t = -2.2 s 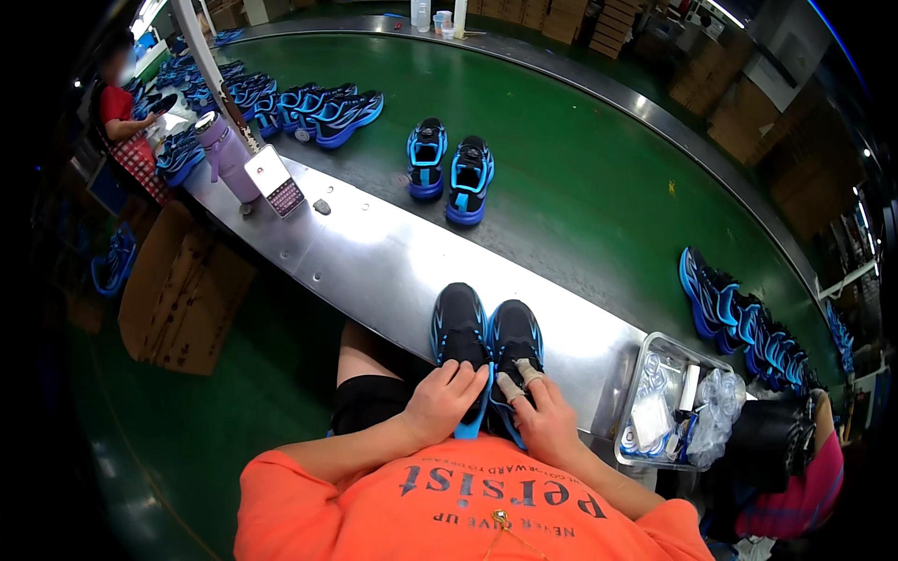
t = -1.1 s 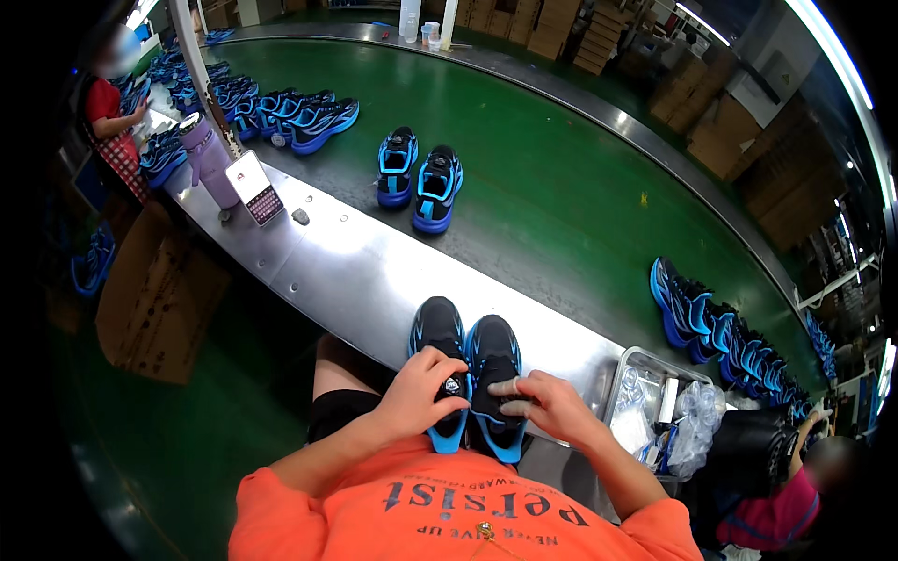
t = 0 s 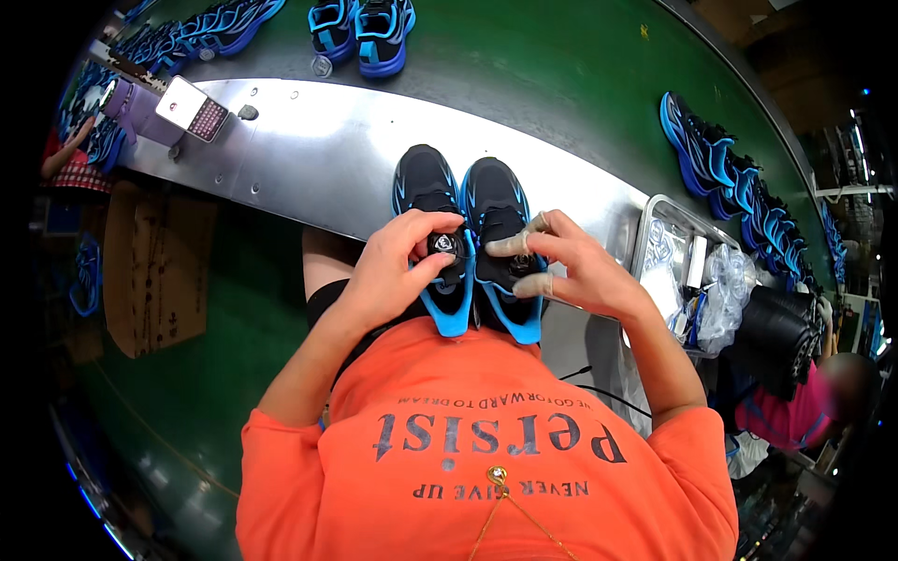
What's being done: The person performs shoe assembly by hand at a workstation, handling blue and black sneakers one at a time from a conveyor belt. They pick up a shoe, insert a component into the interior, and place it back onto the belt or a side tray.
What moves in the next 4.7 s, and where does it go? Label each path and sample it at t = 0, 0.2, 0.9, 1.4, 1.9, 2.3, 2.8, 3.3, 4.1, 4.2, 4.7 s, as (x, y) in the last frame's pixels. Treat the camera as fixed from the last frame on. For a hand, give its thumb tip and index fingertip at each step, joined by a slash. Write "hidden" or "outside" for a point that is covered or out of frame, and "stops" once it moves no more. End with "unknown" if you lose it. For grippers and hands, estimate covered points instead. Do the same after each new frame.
black and blue sneaker: (502, 243) (501, 243) (515, 232) (525, 242) (525, 245) (522, 243) (525, 245) (530, 249) (519, 241) stops
left hand: (452, 263)/(454, 224) (452, 260)/(451, 225) (472, 258)/(464, 192) (461, 244)/(455, 222) (453, 254)/(459, 235) (450, 252)/(457, 230) (452, 252)/(459, 231) (466, 259)/(468, 220) (451, 263)/(457, 223) (458, 256)/(455, 210) (414, 282)/(428, 281)
right hand: (518, 285)/(504, 252) (515, 285)/(505, 252) (522, 278)/(478, 234) (539, 280)/(527, 237) (523, 279)/(525, 247) (522, 277)/(525, 243) (521, 275)/(521, 246) (529, 274)/(527, 244) (527, 241)/(516, 221) (523, 240)/(511, 223) (455, 253)/(428, 218)

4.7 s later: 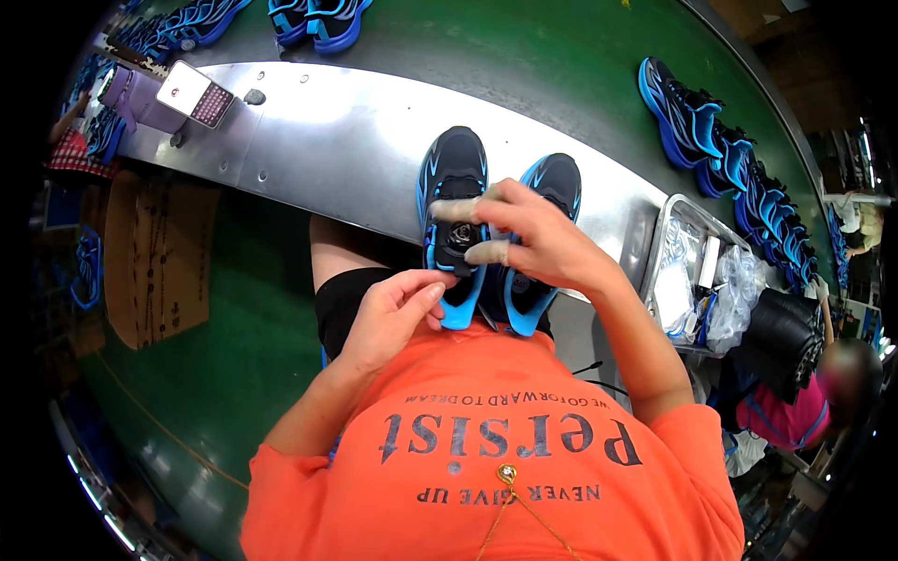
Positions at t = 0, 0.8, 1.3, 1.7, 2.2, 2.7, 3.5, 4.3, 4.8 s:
black and blue sneaker: (455, 222) (458, 223) (473, 222) (457, 25) (397, 3) stops
black and blue sneaker: (540, 238) (540, 238) (542, 237) (513, 53) (480, 6) stops
black and blue sneaker: (678, 112) (678, 112) (678, 112) (678, 112) (671, 110) (475, 188) (482, 244) (487, 250) (487, 255)
black and blue sneaker: (723, 160) (723, 160) (723, 160) (723, 160) (713, 151) (559, 217) (554, 259) (560, 264) (565, 271)
left hand: (433, 279)/(446, 278) (451, 286)/(462, 276) (518, 298)/(505, 289) (487, 52)/(467, 53) (473, 251)/(472, 240) (499, 223)/(477, 162) (509, 265)/(522, 236) (507, 277)/(525, 240) (530, 264)/(521, 251)
right hand: (477, 251)/(449, 214) (483, 216)/(476, 188) (532, 259)/(536, 230) (646, 187)/(655, 156) (676, 145)/(687, 135) (526, 305)/(527, 260) (563, 274)/(556, 243) (574, 285)/(556, 254) (578, 279)/(563, 258)

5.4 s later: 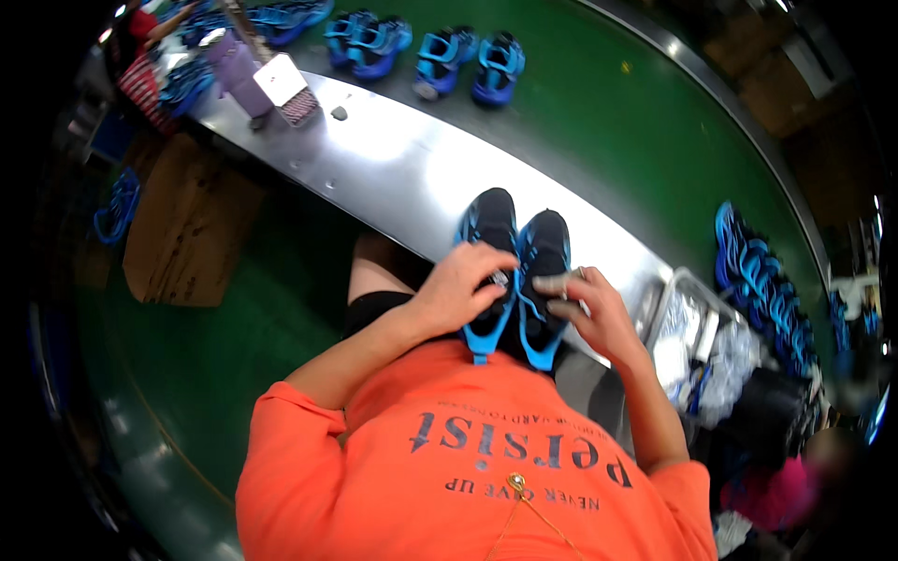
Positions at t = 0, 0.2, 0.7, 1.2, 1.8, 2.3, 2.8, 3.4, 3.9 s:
black and blue sneaker: (543, 285) (548, 278) (552, 271) (564, 276) (563, 277) (555, 275) stops
left hand: (503, 293)/(514, 265) (496, 289)/(510, 263) (513, 321)/(509, 275) (505, 300)/(505, 261) (495, 286)/(509, 264) (520, 332)/(530, 331) (538, 319)/(546, 327) stops
right hand: (551, 311)/(544, 282) (547, 303)/(548, 277) (537, 291)/(526, 275) (553, 316)/(542, 285) (544, 308)/(544, 280) stops

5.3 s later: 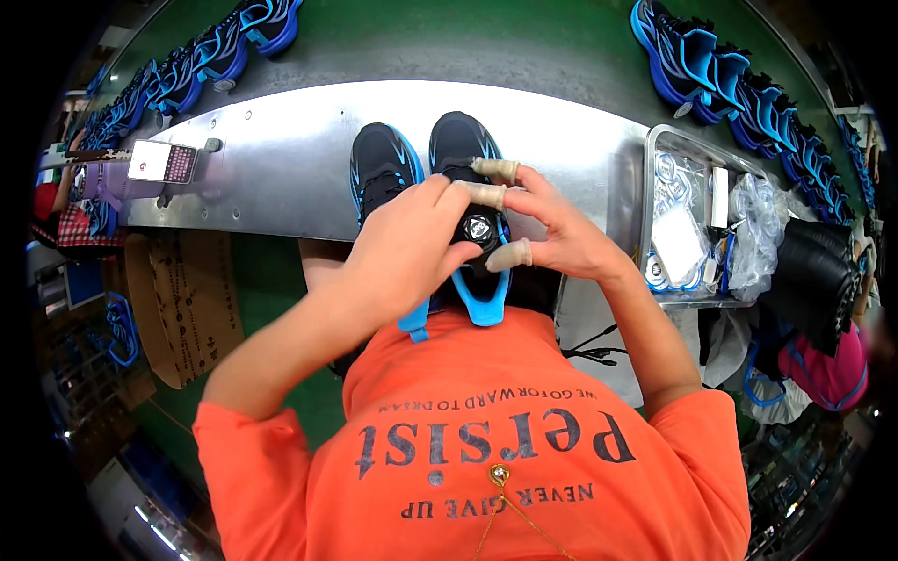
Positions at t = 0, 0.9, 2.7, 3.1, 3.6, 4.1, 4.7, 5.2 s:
black and blue sneaker: (389, 203) (384, 226) (281, 26) stops
black and blue sneaker: (471, 213) (477, 213) outside stops
black and blue sneaker: (673, 53) (673, 53) (611, 23) (414, 204) (409, 226) (409, 233) (404, 242) (411, 236)
black and blue sneaker: (721, 84) (721, 84) (660, 67) (497, 215) (496, 222) (501, 229) (505, 243) (513, 233)
left hand: (476, 247)/(464, 217) (408, 250)/(402, 211) (450, 156)/(446, 147) (429, 241)/(380, 189) (422, 243)/(436, 205) (426, 277)/(444, 234) (458, 250)/(453, 228) (468, 258)/(463, 238)
right hand: (490, 265)/(464, 194) (463, 199)/(439, 169) (615, 63)/(630, 63) (506, 341)/(482, 289) (527, 230)/(503, 186) (529, 276)/(501, 245) (542, 255)/(517, 229) (543, 250)/(534, 215)

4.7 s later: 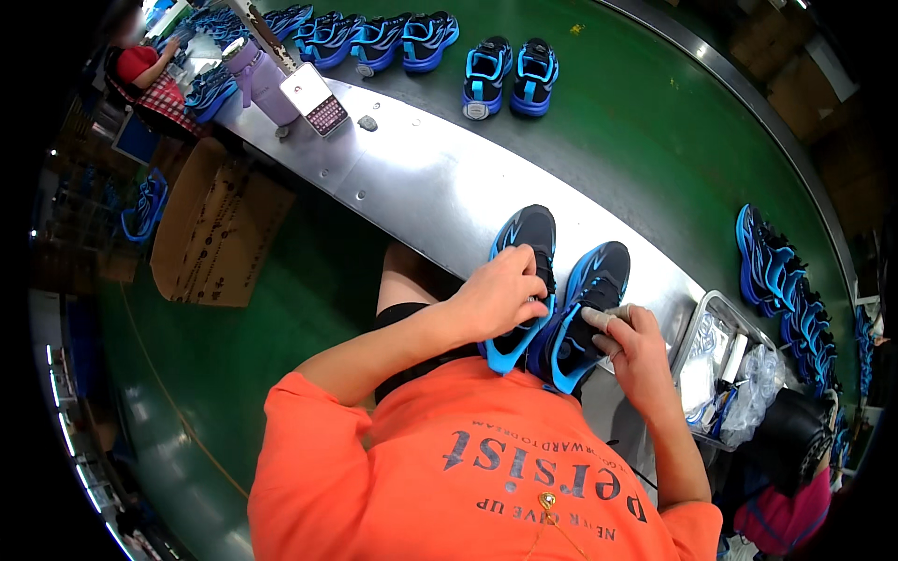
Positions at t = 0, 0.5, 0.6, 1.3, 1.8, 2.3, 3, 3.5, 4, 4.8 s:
black and blue sneaker: (519, 283) (523, 282) (523, 283) (530, 289) (539, 291) (537, 293) (537, 292) (532, 283) stops
black and blue sneaker: (586, 314) (591, 311) (590, 312) (590, 313) (603, 312) (607, 316) (602, 316) (599, 311) stops
left hand: (539, 312)/(542, 295) (542, 321)/(548, 304) (539, 320)/(547, 302) (530, 323)/(556, 297) (542, 311)/(545, 300) (528, 318)/(547, 305) (529, 317)/(549, 296) (581, 356)/(585, 358) (582, 350)/(588, 356) (583, 347)/(586, 356)
right hand: (597, 340)/(591, 312) (598, 337)/(603, 309) (599, 336)/(603, 308) (598, 344)/(603, 296) (605, 338)/(597, 310) (604, 348)/(595, 313) (587, 334)/(592, 309) (593, 341)/(590, 310) (590, 343)/(590, 314) (589, 337)/(587, 305)

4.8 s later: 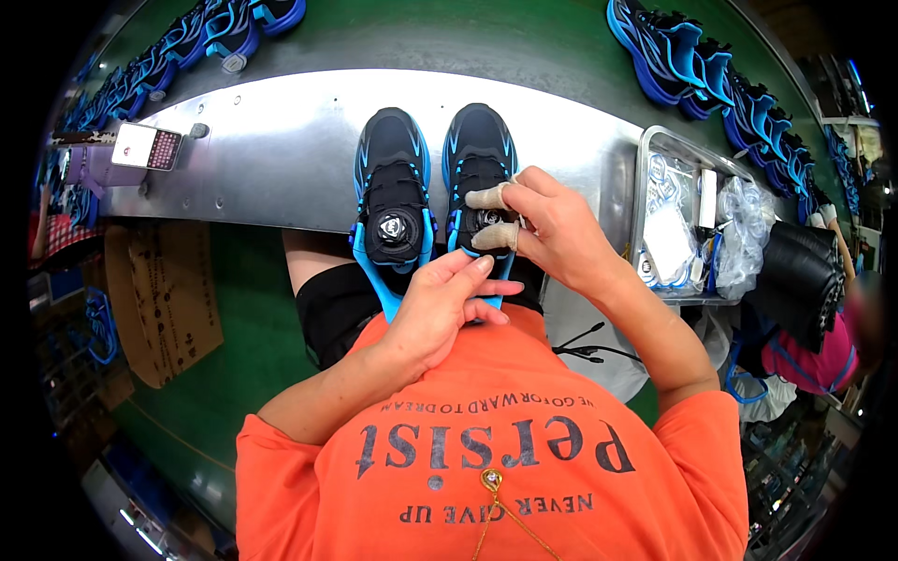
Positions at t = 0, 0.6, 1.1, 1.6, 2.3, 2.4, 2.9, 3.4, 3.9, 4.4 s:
black and blue sneaker: (393, 208) (393, 208) (393, 208) (396, 211) (400, 217) (401, 220) (402, 216) (399, 219) (395, 210) (397, 155)
black and blue sneaker: (480, 201) (485, 206) (479, 205) (478, 207) (476, 209) (477, 210) (477, 210) (477, 210) (477, 210) (474, 181)
left hand: (488, 256)/(501, 262) (472, 257)/(474, 268) (497, 239)/(484, 209) (384, 215)/(386, 194) (408, 256)/(410, 205) (409, 256)/(407, 203) (403, 247)/(403, 194) (401, 255)/(412, 212) (382, 266)/(396, 233) (437, 222)/(428, 222)
right hand: (491, 241)/(471, 203) (542, 192)/(542, 148) (481, 255)/(473, 187) (482, 242)/(472, 203) (474, 199)/(462, 171) (454, 177)/(442, 146) (390, 159)/(373, 116) (392, 160)/(373, 119) (413, 137)/(400, 106) (499, 202)/(475, 155)

